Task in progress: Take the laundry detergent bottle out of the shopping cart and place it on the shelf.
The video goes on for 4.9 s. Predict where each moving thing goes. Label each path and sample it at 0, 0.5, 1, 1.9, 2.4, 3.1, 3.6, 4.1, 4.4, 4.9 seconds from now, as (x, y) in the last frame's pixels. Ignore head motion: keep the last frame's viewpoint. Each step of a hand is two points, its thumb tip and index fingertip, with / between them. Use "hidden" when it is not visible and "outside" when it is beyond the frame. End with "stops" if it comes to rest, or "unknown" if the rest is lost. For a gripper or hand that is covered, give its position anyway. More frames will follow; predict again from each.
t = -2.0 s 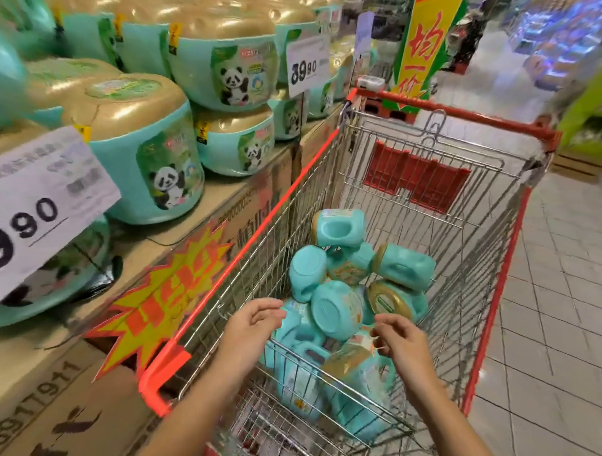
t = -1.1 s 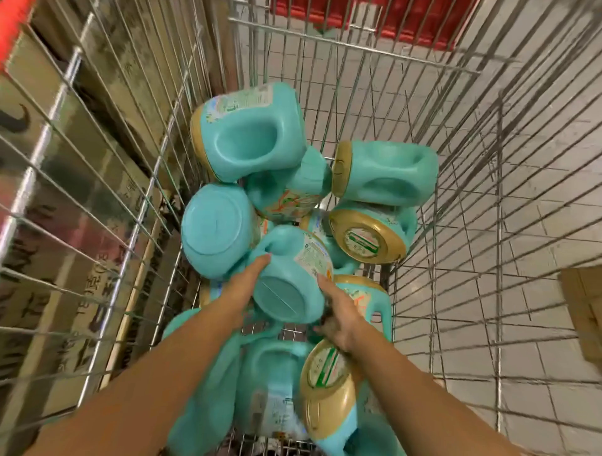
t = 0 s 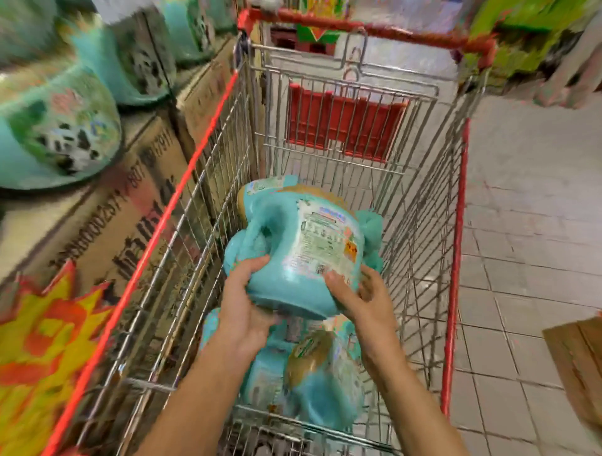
teal detergent bottle with gold lid: (301, 252) (297, 342) (328, 375) outside hidden hidden hidden hidden hidden hidden
left hand: (271, 266)/(285, 263) (273, 400)/(236, 336) (255, 374)/(268, 321) unknown
right hand: (327, 282)/(345, 264) (305, 404)/(357, 273) (357, 419)/(339, 337) outside/(245, 407) unknown

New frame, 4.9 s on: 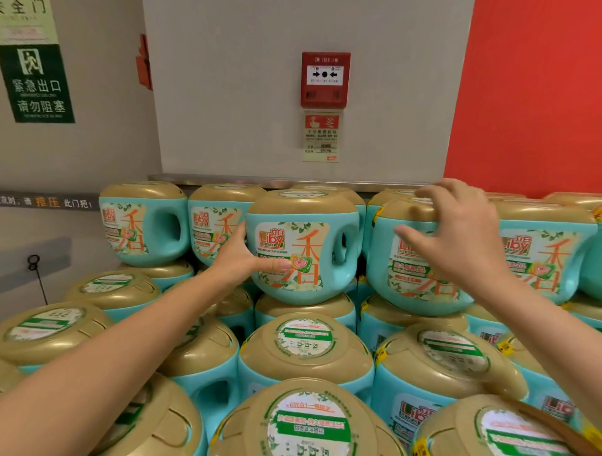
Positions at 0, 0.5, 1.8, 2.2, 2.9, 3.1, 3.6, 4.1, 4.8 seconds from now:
left hand: (290, 264)/(268, 227) (292, 265)/(258, 219) outside unknown
right hand: (396, 224)/(420, 192) (423, 243)/(447, 201) unknown

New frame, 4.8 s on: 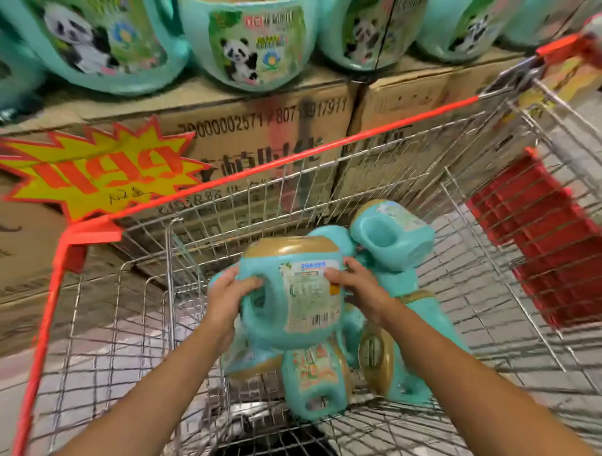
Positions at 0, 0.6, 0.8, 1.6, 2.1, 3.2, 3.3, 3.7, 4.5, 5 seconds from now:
teal detergent bottle with gold lid: (292, 291) (253, 289) (231, 287) (191, 290) (73, 348) hidden hidden hidden hidden hidden
left hand: (261, 282)/(262, 268) (197, 271)/(201, 246) (183, 284)/(181, 239) (145, 338)/(157, 242) outside unknown
right hand: (322, 273)/(324, 264) (263, 278)/(298, 245) (175, 340)/(296, 226) (126, 365)/(205, 243) (114, 327)/(123, 293) unknown

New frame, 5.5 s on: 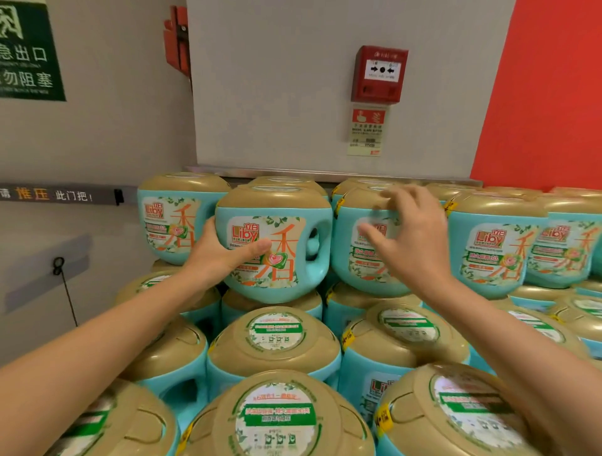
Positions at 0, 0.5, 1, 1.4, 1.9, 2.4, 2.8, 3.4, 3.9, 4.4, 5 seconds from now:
teal detergent bottle with gold lid: (274, 240) (274, 240) (273, 241) (274, 241) (251, 287) hidden hidden hidden hidden hidden hidden
left hand: (268, 243)/(238, 214) (266, 244)/(234, 213) (264, 242)/(240, 218) (260, 234)/(218, 197) (323, 377)/(348, 350) unknown
right hand: (361, 226)/(386, 193) (373, 233)/(407, 191) (373, 232)/(407, 190) (384, 228)/(410, 190) (587, 393)/(590, 394) unknown

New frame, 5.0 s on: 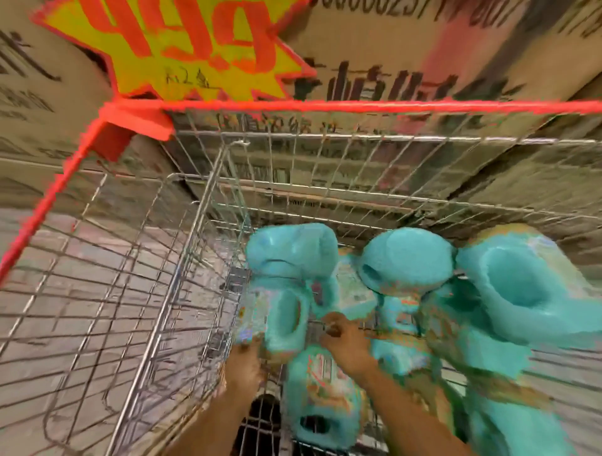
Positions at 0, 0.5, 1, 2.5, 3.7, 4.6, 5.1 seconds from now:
teal detergent bottle with gold lid: (273, 317) (273, 318) (307, 344) outside hidden hidden hidden
left hand: (254, 336)/(253, 343) (256, 326)/(253, 329) (277, 326)/(294, 335) (169, 348)/(281, 326) unknown
right hand: (324, 340)/(323, 328) (291, 327)/(296, 324) (330, 357)/(337, 365) unknown

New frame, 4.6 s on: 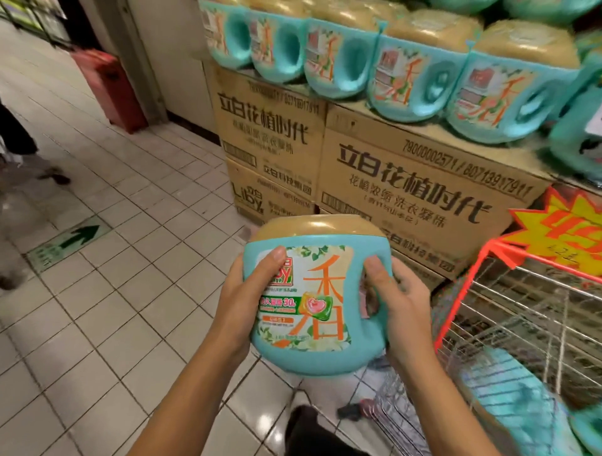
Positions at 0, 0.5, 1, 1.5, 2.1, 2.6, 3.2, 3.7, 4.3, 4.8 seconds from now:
teal detergent bottle with gold lid: (318, 294) (277, 150) (253, 44) outside outside outside outside outside outside outside
left hand: (279, 252)/(283, 252) (241, 90)/(245, 106) outside outside outside outside outside outside outside (248, 1)/outside
right hand: (365, 256)/(356, 266) (301, 96)/(299, 105) outside outside outside outside outside outside outside (299, 56)/(295, 45)

